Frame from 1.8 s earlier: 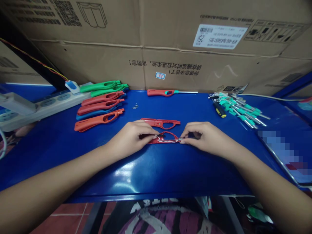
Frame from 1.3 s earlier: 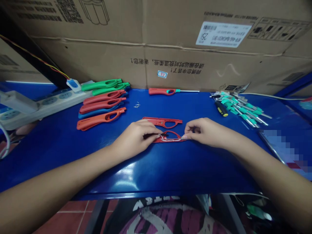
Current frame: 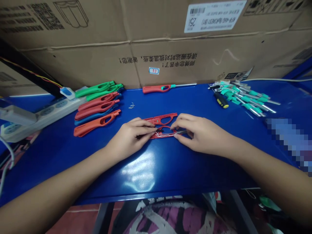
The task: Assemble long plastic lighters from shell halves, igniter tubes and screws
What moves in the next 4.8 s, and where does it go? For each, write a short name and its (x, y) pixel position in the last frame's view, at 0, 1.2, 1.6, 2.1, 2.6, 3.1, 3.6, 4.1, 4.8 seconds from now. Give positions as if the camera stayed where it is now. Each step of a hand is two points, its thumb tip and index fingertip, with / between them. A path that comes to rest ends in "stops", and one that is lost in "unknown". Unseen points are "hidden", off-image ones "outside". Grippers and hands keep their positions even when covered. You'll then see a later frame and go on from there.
metal igniter tube with green tip: hidden (195, 128) (194, 127) (190, 123) (191, 123) (191, 123) (192, 124) (191, 123) (192, 125)
left hand: (154, 133)/(160, 132) (154, 142)/(161, 138) (154, 142)/(165, 137) (152, 144)/(166, 137) (154, 144)/(164, 137) (155, 144)/(162, 140) (155, 143)/(165, 137) (154, 144)/(164, 139) (154, 143)/(161, 141)
right hand: (177, 135)/(172, 131) (173, 132)/(172, 133) (172, 132)/(174, 130) (174, 133)/(172, 134) (174, 133)/(172, 134) (174, 134)/(171, 136) (174, 135)/(171, 136) (174, 134)/(171, 135) (174, 139)/(173, 140)

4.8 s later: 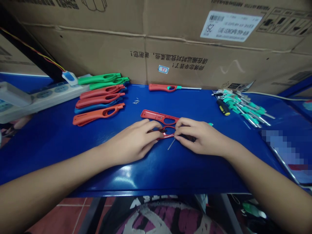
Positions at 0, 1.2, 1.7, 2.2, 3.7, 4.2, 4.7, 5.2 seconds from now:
metal igniter tube with green tip: (197, 127) (196, 129) (195, 129) (197, 132) (201, 131) stops
small green plastic trigger: hidden hidden (227, 98) (191, 118) (168, 134) stops
left hand: (158, 140)/(164, 139) (161, 140)/(161, 137) (158, 137)/(162, 136) (160, 140)/(165, 135) (158, 140)/(164, 134) (158, 141)/(165, 134) (158, 141)/(169, 132) (158, 140)/(170, 133)

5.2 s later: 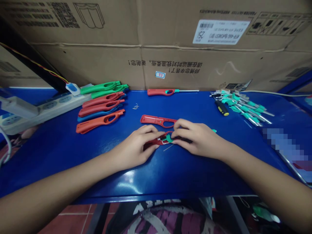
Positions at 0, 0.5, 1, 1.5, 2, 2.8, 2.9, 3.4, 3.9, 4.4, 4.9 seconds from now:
red lighter shell half with wires: (157, 140) (158, 139) (157, 141) (158, 140) (158, 140) (162, 139) (162, 137) stops
black and yellow screwdriver: (222, 108) (222, 108) (222, 108) (222, 108) (222, 108) (222, 108) (222, 108) (222, 108) (222, 108) (222, 108) (216, 106)
left hand: (158, 144)/(169, 136) (161, 139)/(167, 137) (166, 144)/(167, 140) (166, 142)/(164, 143) (166, 143)/(164, 143) (164, 149)/(166, 131) (161, 147)/(166, 131) (158, 143)/(165, 137) (156, 142)/(165, 136) stops
right hand: (175, 141)/(173, 139) (173, 142)/(167, 133) (172, 143)/(166, 135) (171, 143)/(165, 136) (173, 145)/(166, 135) (187, 141)/(189, 142) (189, 141)/(191, 140) (186, 129)/(184, 127) unknown

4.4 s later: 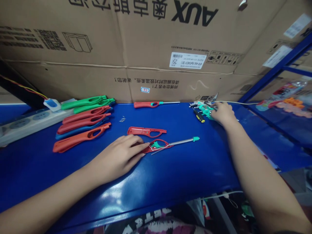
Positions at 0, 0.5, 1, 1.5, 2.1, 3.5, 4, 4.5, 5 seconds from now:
clear gas cartridge: hidden hidden hidden hidden (151, 142) (143, 145) (148, 152) stops
black and yellow screwdriver: (199, 116) (193, 116) (190, 116) stops
left hand: (143, 153)/(152, 147) (142, 153)/(151, 147) (142, 153)/(152, 147) (143, 153)/(151, 147) (150, 144)/(161, 141) (144, 144)/(145, 148) (148, 153)/(152, 155) (148, 152)/(153, 153) (149, 152)/(154, 152)
right hand: (211, 112)/(210, 107) (212, 111)/(211, 105) (214, 111)/(213, 108) (215, 109)/(213, 107) (162, 143)/(153, 140) (157, 153)/(156, 153) (158, 152)/(155, 154) (158, 149)/(156, 151) (157, 148)/(157, 151)

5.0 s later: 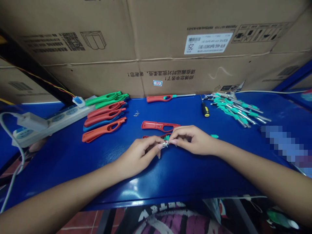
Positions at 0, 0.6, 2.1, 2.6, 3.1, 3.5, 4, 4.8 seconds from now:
clear gas cartridge: (161, 146) (162, 146) (163, 144) (156, 140) (153, 140) stops
left hand: (163, 146)/(168, 146) (164, 145)/(167, 148) (167, 143)/(168, 146) (158, 142)/(161, 138) (156, 141)/(155, 140) (152, 146)/(155, 143) (152, 142)/(156, 143) (149, 142)/(153, 145)
right hand: (171, 142)/(170, 145) (171, 143)/(171, 145) (168, 142)/(172, 143) (176, 137)/(170, 135) (175, 145)/(166, 138) (175, 145)/(165, 136) (173, 150)/(159, 139) (172, 150)/(158, 141)

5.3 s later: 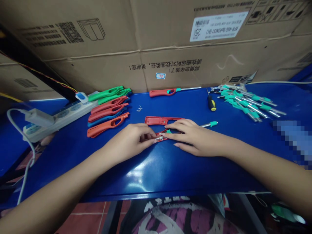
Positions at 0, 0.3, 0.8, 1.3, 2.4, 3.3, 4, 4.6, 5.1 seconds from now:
red lighter shell half with wires: (159, 138) (160, 137) (160, 137) (159, 137) (161, 136) (164, 134) stops
left hand: (158, 140)/(157, 140) (160, 140)/(159, 140) (159, 141)/(158, 139) (156, 140)/(158, 139) (159, 140)/(164, 136) (160, 142)/(174, 138) stops
right hand: (177, 145)/(161, 137) (177, 145)/(163, 135) (177, 145)/(163, 136) (177, 145)/(162, 136) (178, 135)/(175, 133) (181, 133)/(178, 134) (182, 133)/(180, 136) stops

